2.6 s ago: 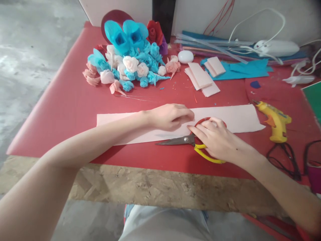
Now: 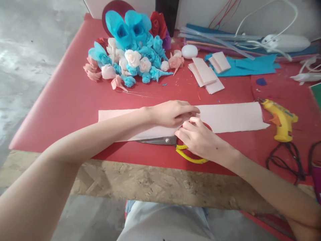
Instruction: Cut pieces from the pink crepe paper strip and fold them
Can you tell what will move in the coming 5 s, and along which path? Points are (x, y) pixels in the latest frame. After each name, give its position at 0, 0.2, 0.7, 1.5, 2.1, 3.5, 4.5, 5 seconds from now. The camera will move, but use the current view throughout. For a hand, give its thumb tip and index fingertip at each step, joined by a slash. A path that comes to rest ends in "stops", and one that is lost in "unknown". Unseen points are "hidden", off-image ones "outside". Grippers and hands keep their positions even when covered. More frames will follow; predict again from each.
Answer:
scissors with red and yellow handles: (171, 141) (171, 141) (175, 143) (191, 150) (180, 148) (172, 149) (162, 151) (161, 152)
long pink crepe paper strip: (181, 124) (181, 124) (183, 124) (188, 126) (185, 123) stops
left hand: (188, 118)/(200, 116) (187, 118)/(200, 117) (186, 118)/(194, 124) (173, 131)/(168, 133) stops
right hand: (185, 134)/(180, 135) (186, 135)/(179, 136) (187, 137)/(173, 133) (204, 145)/(186, 135) (194, 143)/(175, 131) (184, 140)/(167, 133) (174, 144)/(158, 136) (174, 149)/(157, 136)

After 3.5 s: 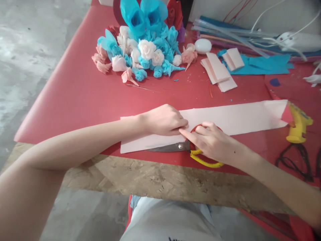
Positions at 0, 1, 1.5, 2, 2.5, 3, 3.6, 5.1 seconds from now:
scissors with red and yellow handles: (185, 146) (175, 148) (174, 150) (167, 150) (166, 150) (161, 150) (161, 151) (227, 122)
long pink crepe paper strip: (198, 120) (197, 121) (197, 120) (198, 121) (198, 122) (197, 122) (197, 123) (197, 127)
left hand: (185, 129)/(179, 129) (184, 128)/(176, 129) (185, 127)/(177, 129) (184, 127)/(178, 127) (185, 127)/(178, 127) (187, 126)/(180, 123) (191, 124)/(179, 123) (185, 130)/(180, 126)
right hand: (196, 138)/(180, 130) (187, 141)/(170, 132) (186, 147)/(169, 133) (180, 141)/(166, 134) (181, 143)/(169, 137) (174, 142)/(166, 139) (173, 143)/(164, 141) (232, 127)/(229, 121)

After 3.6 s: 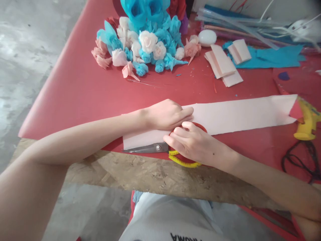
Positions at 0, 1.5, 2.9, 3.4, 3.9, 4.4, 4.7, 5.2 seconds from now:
scissors with red and yellow handles: (163, 147) (231, 118) (206, 82) stops
long pink crepe paper strip: (201, 118) (200, 123) (179, 120) (181, 120) (173, 115) (164, 113) stops
left hand: (194, 120)/(182, 119) (188, 126)/(182, 122) (162, 113)/(172, 104) (190, 114)/(207, 110) (180, 113)/(192, 104) (189, 119)/(197, 122) stops
right hand: (175, 139)/(166, 137) (237, 123)/(234, 116) (268, 111)/(260, 108) (271, 121)/(267, 116) (249, 124)/(248, 124) (248, 121)/(247, 121) (247, 125)/(249, 130) (233, 123)/(228, 123)

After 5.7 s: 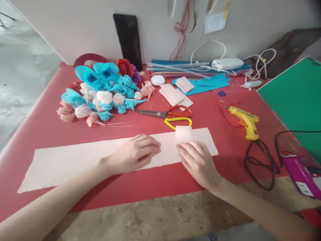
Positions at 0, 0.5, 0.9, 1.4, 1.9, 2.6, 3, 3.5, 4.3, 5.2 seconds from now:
left hand: (153, 154)/(161, 153) (153, 153)/(161, 152) (152, 154)/(164, 150) (152, 157)/(168, 150) (153, 156)/(166, 150) (152, 157)/(165, 152) (152, 157)/(165, 153) stops
right hand: (184, 152)/(176, 148) (177, 159)/(168, 155) (176, 160)/(167, 157) (174, 162)/(165, 156) (175, 165)/(165, 158) (176, 164)/(167, 157) (190, 156)/(178, 148) (193, 152)/(182, 146) (186, 137)/(174, 133) (185, 138)/(186, 140)

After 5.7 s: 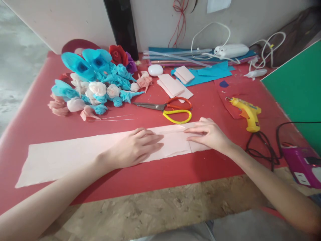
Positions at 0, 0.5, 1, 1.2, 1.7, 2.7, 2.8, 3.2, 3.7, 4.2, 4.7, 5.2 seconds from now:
right hand: (186, 137)/(184, 132) (190, 154)/(186, 133) (195, 145)/(190, 142) (192, 147)/(187, 142) (190, 147)/(185, 132) (193, 134)/(184, 134) (192, 134)/(185, 134) (189, 132)/(186, 135) (188, 134)/(189, 134) (185, 134)/(186, 138) (184, 129)/(188, 130) (181, 133)/(191, 132)

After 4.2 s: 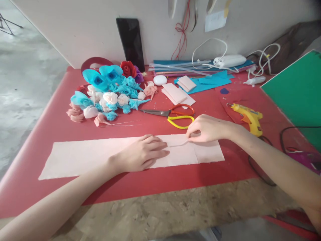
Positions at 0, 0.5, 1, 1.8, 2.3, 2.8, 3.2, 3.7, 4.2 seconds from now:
right hand: (190, 138)/(190, 142) (188, 134)/(192, 134) (185, 137)/(194, 136) (190, 134)/(192, 138) (189, 132)/(191, 135) (193, 129)/(194, 132) (195, 146)/(190, 143) (195, 145)/(189, 136) (194, 145)/(192, 132)

